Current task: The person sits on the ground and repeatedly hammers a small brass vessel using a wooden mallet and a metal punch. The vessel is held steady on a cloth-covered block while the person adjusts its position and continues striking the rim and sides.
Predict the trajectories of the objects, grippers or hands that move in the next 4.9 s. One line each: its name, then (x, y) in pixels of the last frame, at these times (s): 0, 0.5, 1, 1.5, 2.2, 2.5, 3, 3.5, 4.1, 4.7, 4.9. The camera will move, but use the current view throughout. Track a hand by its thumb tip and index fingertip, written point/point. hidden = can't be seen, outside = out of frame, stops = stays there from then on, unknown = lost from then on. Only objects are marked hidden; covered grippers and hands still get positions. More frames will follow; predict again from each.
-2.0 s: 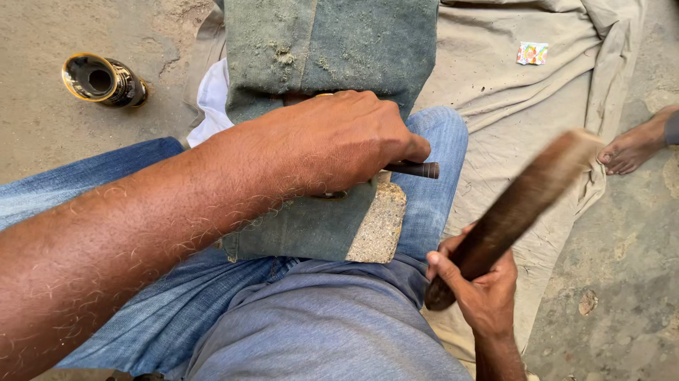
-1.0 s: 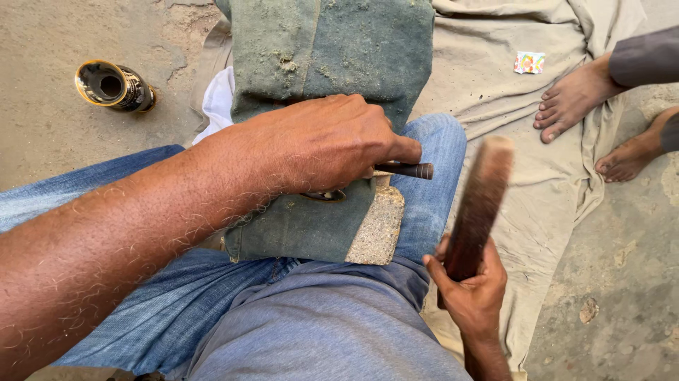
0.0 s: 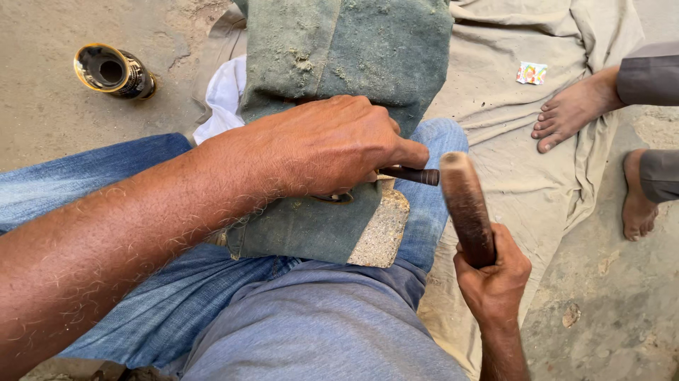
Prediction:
dark wooden mallet stick: (468, 211) (547, 215) (496, 197) (481, 178) (572, 133) (493, 155) (508, 115) (481, 105) (461, 62) (525, 117) (509, 159)
metal punch: (406, 175) (403, 169) (391, 158) (376, 147) (357, 134) (356, 130) (339, 125) (323, 117) (318, 118) (379, 96) (416, 109)
left hand: (371, 172)/(411, 165) (376, 168)/(422, 155) (359, 158)/(412, 145) (347, 158)/(382, 133) (335, 153)/(368, 120) (332, 152)/(365, 112) (327, 150)/(349, 103) (320, 145)/(329, 94) (310, 147)/(321, 100) (362, 131)/(389, 72) (386, 136)/(422, 94)
right hand: (456, 243)/(469, 229) (462, 235)/(478, 220) (469, 229)/(485, 212) (474, 213)/(485, 191) (490, 195)/(503, 174) (503, 178)/(521, 158) (529, 175)/(538, 150) (515, 150)/(534, 136) (500, 131)/(505, 96) (464, 182)/(481, 163) (447, 207)/(466, 184)

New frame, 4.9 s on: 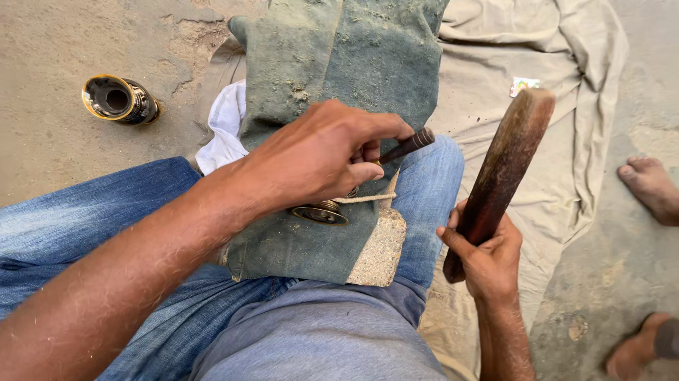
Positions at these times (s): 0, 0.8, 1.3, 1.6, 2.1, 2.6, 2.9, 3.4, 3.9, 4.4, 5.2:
dark wooden mallet stick: (499, 185) (486, 207) (499, 203) (524, 199) (475, 196) (495, 192) (473, 194) (485, 186) (514, 176) (487, 169) (446, 228)
metal punch: (403, 148) (415, 160) (416, 162) (416, 160) (412, 159) (412, 155) (411, 156) (408, 154) (405, 147) (402, 144) (297, 137)
left hand: (376, 173)/(408, 133) (385, 173)/(422, 151) (381, 172)/(420, 150) (383, 171)/(430, 145) (378, 178)/(413, 149) (380, 172)/(423, 142) (382, 173)/(422, 138) (371, 171)/(403, 147) (372, 167)/(403, 141) (369, 172)/(400, 141) (306, 179)/(306, 146)
right hand: (441, 231)/(459, 210) (451, 245)/(466, 230) (457, 247)/(465, 221) (464, 239)/(479, 216) (457, 242)/(465, 223) (462, 239)/(471, 215) (456, 242)/(461, 220) (460, 237)/(467, 216) (470, 229)/(479, 203) (471, 226)/(478, 203) (417, 248)/(430, 235)

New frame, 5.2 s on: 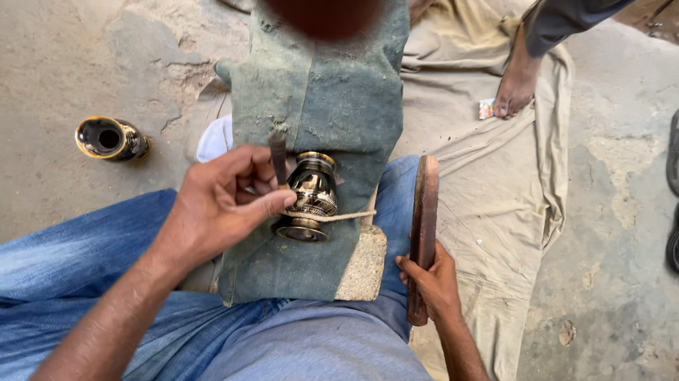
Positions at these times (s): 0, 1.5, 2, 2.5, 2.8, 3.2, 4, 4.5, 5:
dark wooden mallet stick: (422, 239) (425, 180) (440, 171) (429, 144) (406, 152) (454, 129) (419, 143) (416, 130) (426, 111)
metal punch: (279, 164) (301, 143) (316, 133) (334, 138) (334, 141) (334, 136) (333, 137) (325, 130) (320, 129)
left hand: (289, 200)/(287, 172) (301, 160)/(304, 141) (309, 159)/(319, 126) (320, 163)/(338, 130) (323, 165)/(336, 135) (323, 162)/(339, 129) (319, 161)/(335, 128) (312, 161)/(325, 128) (310, 158)/(317, 127)
right hand: (398, 260)/(409, 247) (394, 210)/(409, 196) (406, 210)/(419, 185) (417, 186)/(422, 156) (421, 191)/(424, 176) (427, 183)/(435, 152) (433, 188)/(431, 155) (430, 180)/(433, 157) (438, 174)/(434, 148)

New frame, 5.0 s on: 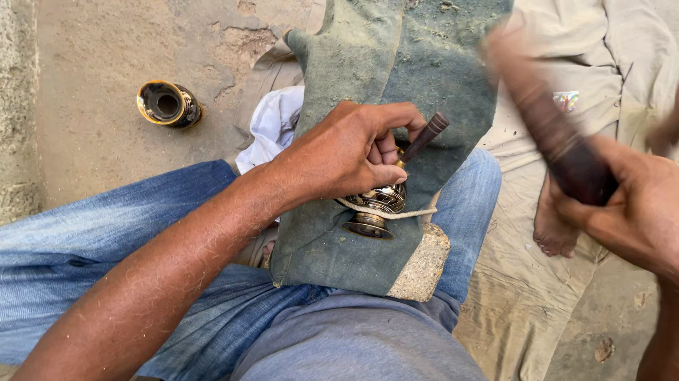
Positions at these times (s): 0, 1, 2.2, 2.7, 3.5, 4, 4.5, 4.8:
dark wooden mallet stick: (552, 122) (561, 93) (581, 63) (511, 139) (541, 192) (508, 271) (531, 275) (503, 259)
metal punch: (421, 139) (410, 132) (390, 128) (344, 201) (389, 171) (460, 232) (460, 236) (456, 229)
left hand: (402, 175)/(418, 136) (394, 171)/(415, 118) (382, 169)/(395, 119) (340, 232)/(348, 195) (388, 206)/(396, 173) (434, 219)/(467, 218) (447, 226)/(467, 229) (438, 215)/(460, 221)
right hand: (555, 204)/(554, 171) (543, 174)/(560, 133) (552, 149)/(566, 104) (474, 203)/(483, 175) (486, 246)/(508, 211) (458, 299)/(475, 288) (472, 292)/(487, 289) (471, 290)/(486, 286)

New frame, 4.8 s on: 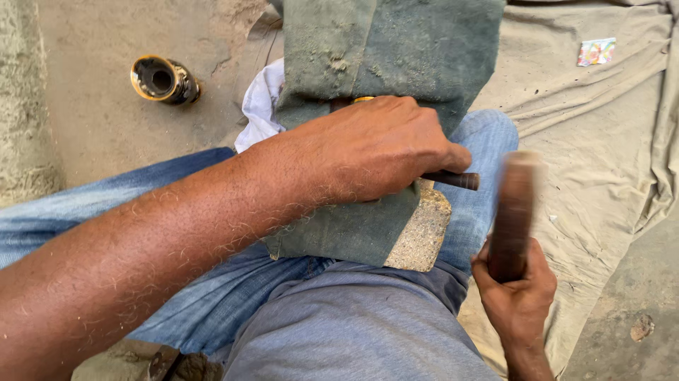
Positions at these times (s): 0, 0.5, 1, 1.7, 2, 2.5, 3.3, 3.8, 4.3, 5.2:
dark wooden mallet stick: (512, 219) (505, 218) (604, 235) (538, 211) (613, 191) (518, 173) (532, 155) (547, 110) (574, 66) (457, 99)
metal punch: (447, 178) (445, 179) (440, 173) (427, 163) (419, 158) (405, 151) (388, 135) (374, 128) (361, 125) (342, 122)
left hand: (425, 163)/(452, 169) (426, 164)/(457, 170) (408, 165)/(464, 165) (395, 165)/(450, 145) (392, 167)/(436, 143) (381, 167)/(422, 133) (370, 161)/(394, 112) (362, 160)/(382, 105) (353, 154)/(366, 101) (343, 156)/(340, 96)
right hand: (477, 254)/(493, 250) (488, 247)/(505, 236) (498, 239)/(524, 227) (509, 226)/(530, 211) (519, 218)/(540, 202) (534, 196)/(554, 195) (551, 180)/(568, 161) (561, 163)/(573, 136) (558, 132)/(573, 109) (552, 140)/(541, 76)

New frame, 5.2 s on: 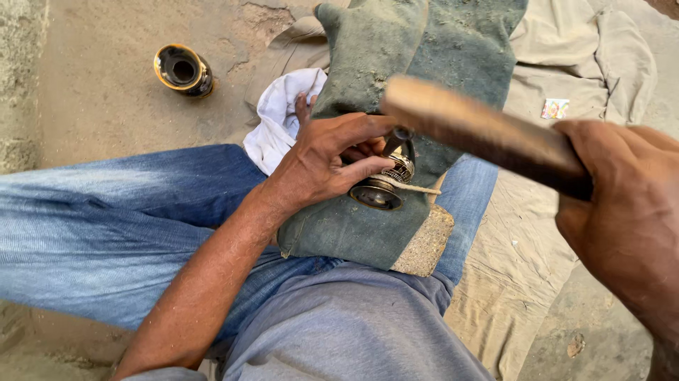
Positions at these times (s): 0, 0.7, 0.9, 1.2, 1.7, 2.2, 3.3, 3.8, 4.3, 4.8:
dark wooden mallet stick: (493, 138) (488, 95) (472, 109) (482, 101) (550, 87) (548, 82) (503, 233) (500, 229) (514, 221) (490, 228)
metal punch: (395, 142) (379, 138) (376, 139) (372, 142) (340, 100) (357, 128) (471, 156) (470, 164) (471, 170) (473, 172)
left hand: (389, 169)/(399, 121) (381, 171)/(382, 123) (381, 168)/(378, 126) (376, 169)/(377, 129) (366, 135)/(352, 97) (374, 156)/(361, 141) (443, 163)/(470, 151) (458, 162)/(463, 163) (462, 163)/(464, 167) (467, 163)/(475, 165)
right hand: (562, 177)/(559, 131) (548, 154)/(558, 112) (558, 163)/(556, 121) (549, 158)/(555, 111) (534, 145)/(557, 125) (534, 135)/(576, 74) (466, 259)/(486, 224) (468, 258)/(484, 233) (477, 252)/(492, 215) (469, 258)/(486, 219)

